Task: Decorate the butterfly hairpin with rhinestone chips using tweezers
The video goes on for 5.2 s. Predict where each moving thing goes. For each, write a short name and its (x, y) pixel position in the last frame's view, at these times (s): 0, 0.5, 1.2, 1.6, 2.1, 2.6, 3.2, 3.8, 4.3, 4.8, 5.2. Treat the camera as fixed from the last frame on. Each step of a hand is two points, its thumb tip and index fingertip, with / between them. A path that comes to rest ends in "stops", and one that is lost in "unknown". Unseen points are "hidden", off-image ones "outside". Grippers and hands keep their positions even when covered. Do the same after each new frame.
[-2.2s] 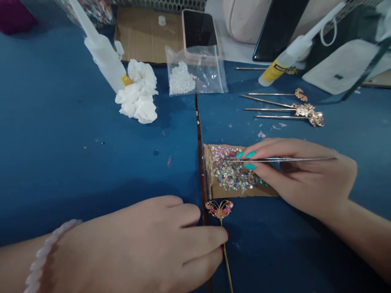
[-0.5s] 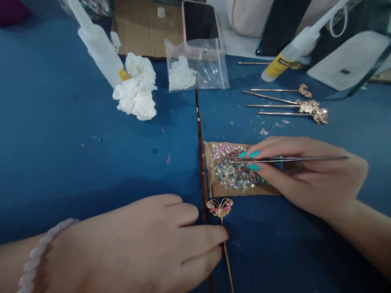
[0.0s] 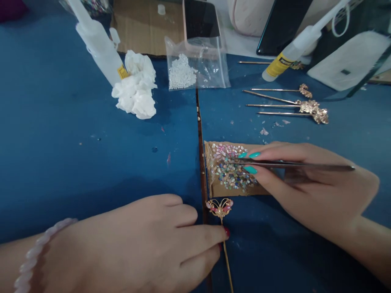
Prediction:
metal tweezers: (290, 164) (285, 165) (287, 166) (290, 167) (289, 167) (290, 167) (294, 166) (296, 158) (296, 151) (281, 143) (282, 140)
left hand: (198, 259)/(217, 252) (199, 261)/(216, 252) (195, 264)/(210, 254) (198, 262)/(216, 250) (194, 266)/(220, 253) (188, 267)/(208, 254) (196, 269)/(209, 252) (197, 271)/(210, 254) (198, 269)/(214, 254) (207, 270)/(218, 253) (199, 270)/(214, 253)
right hand: (252, 160)/(249, 159) (248, 159)/(247, 163) (248, 158)/(248, 163) (249, 160)/(248, 165) (249, 161)/(248, 164) (249, 160)/(248, 164) (253, 159)/(254, 162) (250, 155)/(256, 156) (256, 151)/(261, 151) (250, 143)/(254, 145) (249, 142)/(253, 145)

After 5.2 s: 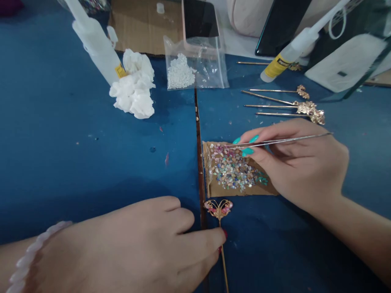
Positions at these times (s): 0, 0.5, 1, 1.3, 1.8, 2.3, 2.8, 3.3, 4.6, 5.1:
metal tweezers: (279, 141) (279, 139) (280, 141) (281, 142) (282, 144) (287, 147) (317, 179) (314, 210) (313, 203) (312, 202)
left hand: (196, 269)/(211, 252) (198, 266)/(211, 251) (194, 271)/(210, 255) (196, 263)/(212, 250) (196, 266)/(210, 253) (193, 265)/(210, 251) (199, 259)/(217, 248) (198, 259)/(218, 248) (196, 261)/(220, 249) (200, 270)/(219, 251)
right hand: (246, 143)/(250, 145) (243, 142)/(252, 146) (244, 144)/(253, 146) (245, 143)/(254, 145) (245, 144)/(251, 147) (248, 147)/(258, 149) (271, 171)/(280, 186) (270, 199)/(284, 210) (264, 191)/(276, 201) (264, 190)/(273, 196)

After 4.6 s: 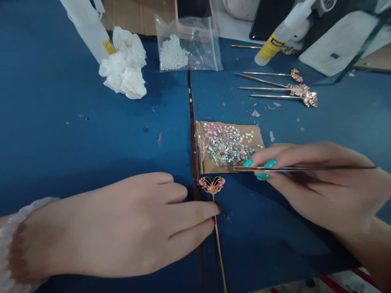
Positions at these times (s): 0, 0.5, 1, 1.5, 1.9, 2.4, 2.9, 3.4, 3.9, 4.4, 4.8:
metal tweezers: (302, 168) (302, 168) (299, 190) (291, 196) (292, 207) (289, 214) (292, 198) (275, 178) (281, 134) (282, 152) (276, 167)
left hand: (189, 230)/(213, 223) (192, 238)/(212, 224) (194, 236)/(213, 225) (194, 236)/(210, 223) (192, 239)/(216, 221) (190, 245)/(209, 229) (194, 251)/(213, 228) (192, 246)/(216, 227) (191, 247)/(216, 229) (190, 248)/(216, 229) (193, 246)/(214, 228)
right hand: (256, 165)/(268, 171) (257, 164)/(264, 167) (251, 181)/(263, 189) (246, 189)/(254, 199) (247, 194)/(250, 203) (245, 200)/(245, 210) (248, 191)/(253, 198) (248, 176)/(251, 178) (251, 137)/(250, 137) (256, 151)/(257, 155) (252, 164)/(252, 169)

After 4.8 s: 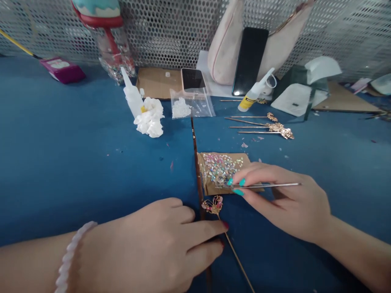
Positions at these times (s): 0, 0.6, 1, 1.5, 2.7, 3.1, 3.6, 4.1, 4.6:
metal tweezers: (259, 186) (257, 199) (255, 197) (259, 195) (255, 149) (257, 149) (246, 151) stops
gold butterfly hairpin: (218, 213) (219, 223) stops
left hand: (202, 265)/(221, 249) (207, 270)/(223, 256) (206, 272)/(221, 259) (207, 267)/(220, 258) (205, 272)/(220, 258) stops
right hand: (243, 184)/(243, 187) (240, 196)/(240, 201) (238, 196)/(239, 200) (239, 193)/(241, 198) (238, 155)/(239, 153) (239, 153)/(240, 151) (229, 153)/(230, 156) (229, 154)/(231, 154) (228, 155)/(231, 153)

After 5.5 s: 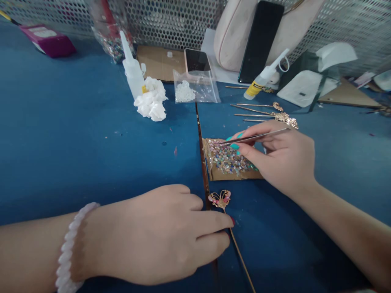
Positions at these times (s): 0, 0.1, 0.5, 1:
metal tweezers: (254, 137) (258, 138) (256, 145) (256, 142)

